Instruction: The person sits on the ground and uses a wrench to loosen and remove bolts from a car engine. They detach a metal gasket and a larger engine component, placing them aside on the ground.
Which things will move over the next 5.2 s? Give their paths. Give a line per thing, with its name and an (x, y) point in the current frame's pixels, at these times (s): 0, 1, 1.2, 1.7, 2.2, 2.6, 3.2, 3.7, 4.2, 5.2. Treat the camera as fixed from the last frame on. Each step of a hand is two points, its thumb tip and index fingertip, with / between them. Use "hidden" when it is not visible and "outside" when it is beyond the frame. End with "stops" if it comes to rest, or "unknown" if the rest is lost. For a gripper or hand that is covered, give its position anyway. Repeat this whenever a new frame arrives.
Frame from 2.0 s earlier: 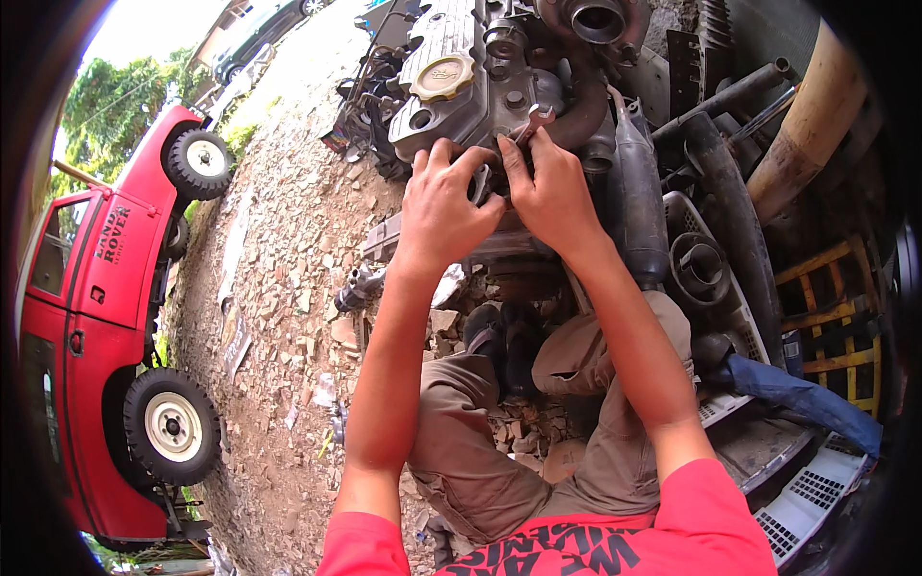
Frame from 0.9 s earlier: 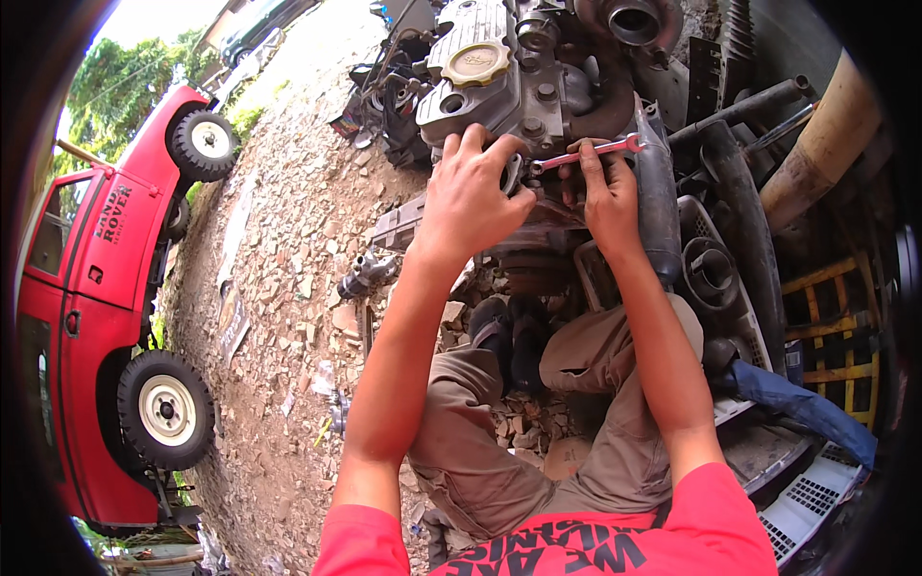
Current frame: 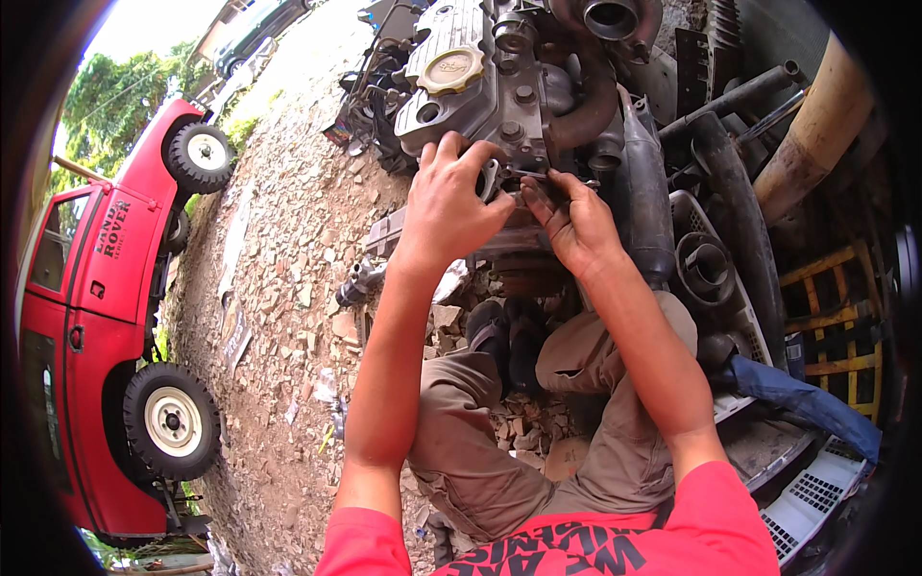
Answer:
steel combination wrench: (549, 177) (552, 174) (539, 133) (558, 123) (558, 168) (553, 176) (559, 151) (545, 142) (572, 153) (542, 152)
left hand: (500, 196)/(492, 153) (503, 197)/(491, 153) (499, 197)/(489, 153) (501, 198)/(491, 154) (498, 193)/(486, 150) (501, 196)/(489, 156) (500, 197)/(486, 155) (501, 195)/(492, 155) (501, 195)/(495, 153) (501, 196)/(478, 138)
right hand: (558, 172)/(538, 174) (551, 165)/(542, 169) (523, 144)/(529, 139) (541, 125)/(537, 134) (557, 160)/(545, 170) (553, 170)/(539, 172) (542, 153)/(536, 154) (527, 155)/(528, 146) (554, 150)/(546, 177) (510, 160)/(506, 165)

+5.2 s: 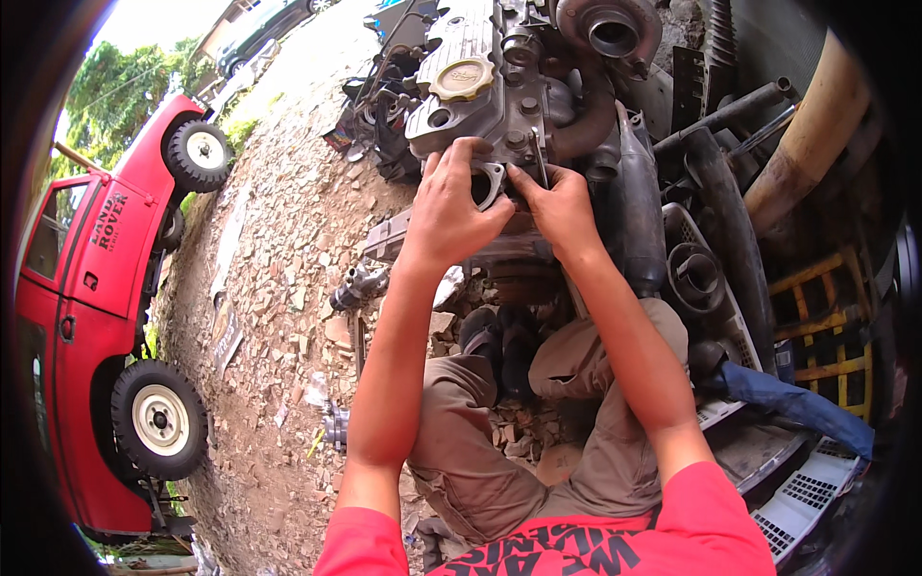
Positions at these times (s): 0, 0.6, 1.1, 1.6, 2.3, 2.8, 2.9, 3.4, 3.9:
steel combination wrench: (542, 161) (543, 146) (538, 143) (549, 144) (554, 146) (547, 147) stops
left hand: (503, 201)/(483, 146) (442, 140)/(434, 128) (443, 142)/(430, 132) (459, 144)/(446, 127) (467, 152)/(452, 138) (428, 141)/(444, 143) (430, 139)/(444, 142) stops

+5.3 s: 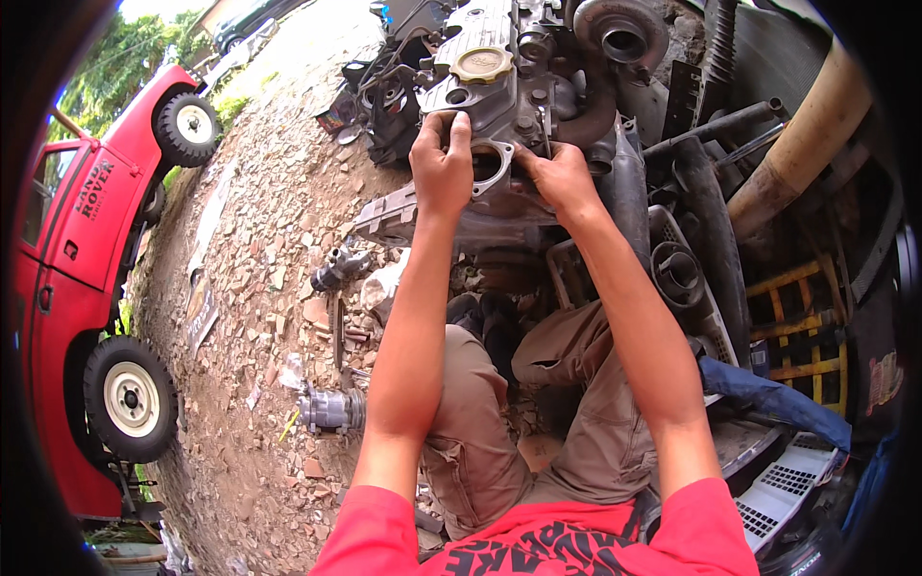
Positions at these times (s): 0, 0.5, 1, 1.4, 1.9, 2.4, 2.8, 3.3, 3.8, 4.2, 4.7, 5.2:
right hand: (512, 140)/(510, 150) (509, 147)/(515, 161) (516, 142)/(522, 159) (510, 144)/(519, 161) (507, 145)/(515, 162) (511, 142)/(517, 157) (516, 142)/(518, 158) stops

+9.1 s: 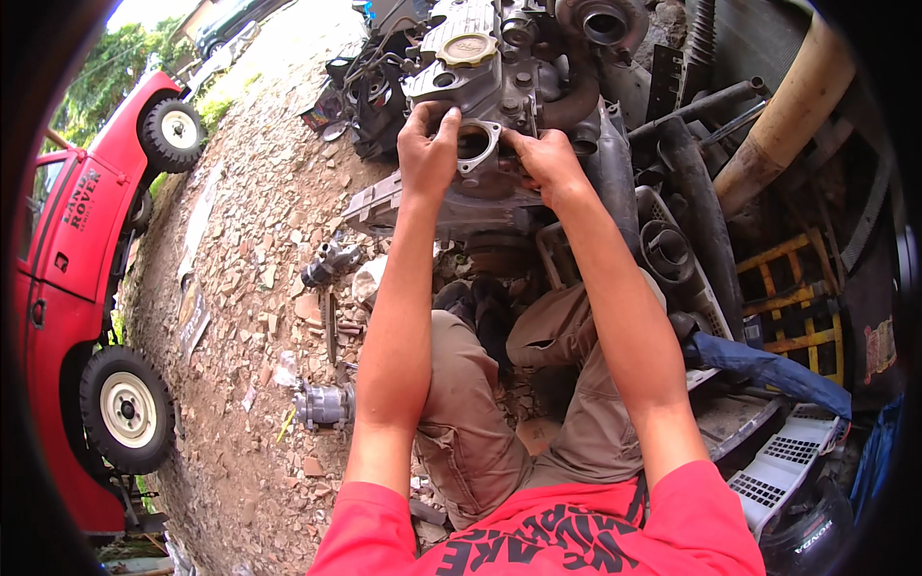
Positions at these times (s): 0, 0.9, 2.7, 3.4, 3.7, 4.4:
steel combination wrench: (534, 122) (538, 125) (570, 162) (600, 196) (614, 194) (596, 196)
long steel bolt: hidden hidden (534, 161) (547, 193) (563, 183) (548, 184)
left hand: (453, 110)/(455, 108) (453, 109)/(455, 109) (523, 168)/(524, 132) (537, 198)/(543, 180) (530, 151)/(533, 146) (486, 162)/(437, 120)
right hand: (501, 128)/(505, 146) (500, 126)/(504, 145) (558, 159)/(536, 172) (567, 194)/(552, 185) (583, 189)/(570, 178) (568, 192)/(556, 187)

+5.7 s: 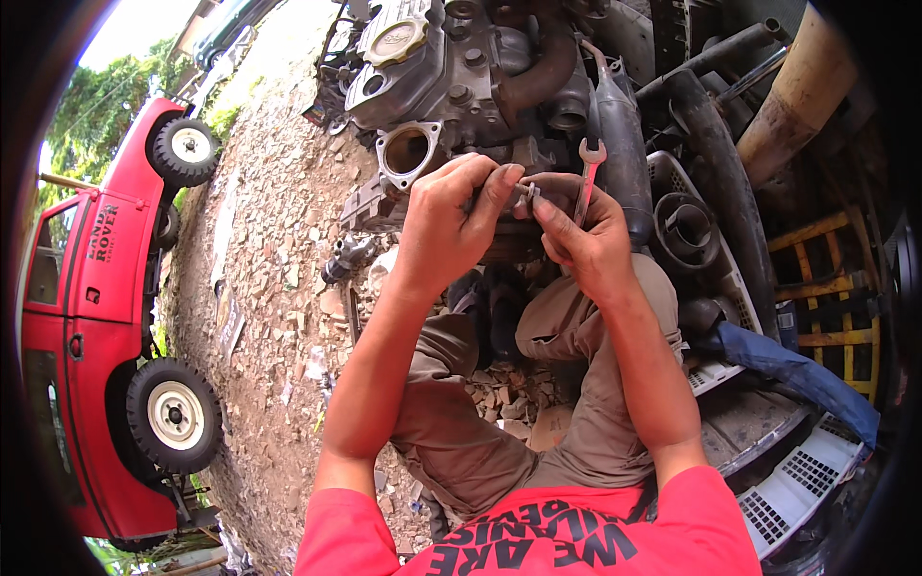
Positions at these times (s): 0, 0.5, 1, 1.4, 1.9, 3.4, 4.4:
steel combination wrench: (585, 192) (599, 210) (599, 195) (540, 189) (526, 198) (388, 313) (473, 351)
long steel bolt: (524, 189) (528, 198) (525, 180) (507, 160) (500, 169) (338, 280) (385, 356)
left hand: (512, 176)/(506, 182) (525, 176)/(533, 218) (522, 179)/(520, 178) (498, 170)/(490, 159) (493, 178)/(487, 166) (335, 293)/(336, 289) (379, 349)/(392, 355)
right hand: (538, 201)/(526, 182) (532, 212)/(539, 180) (557, 185)/(555, 151) (538, 204)/(524, 172) (529, 215)/(514, 170) (437, 256)/(413, 227) (437, 336)/(449, 348)

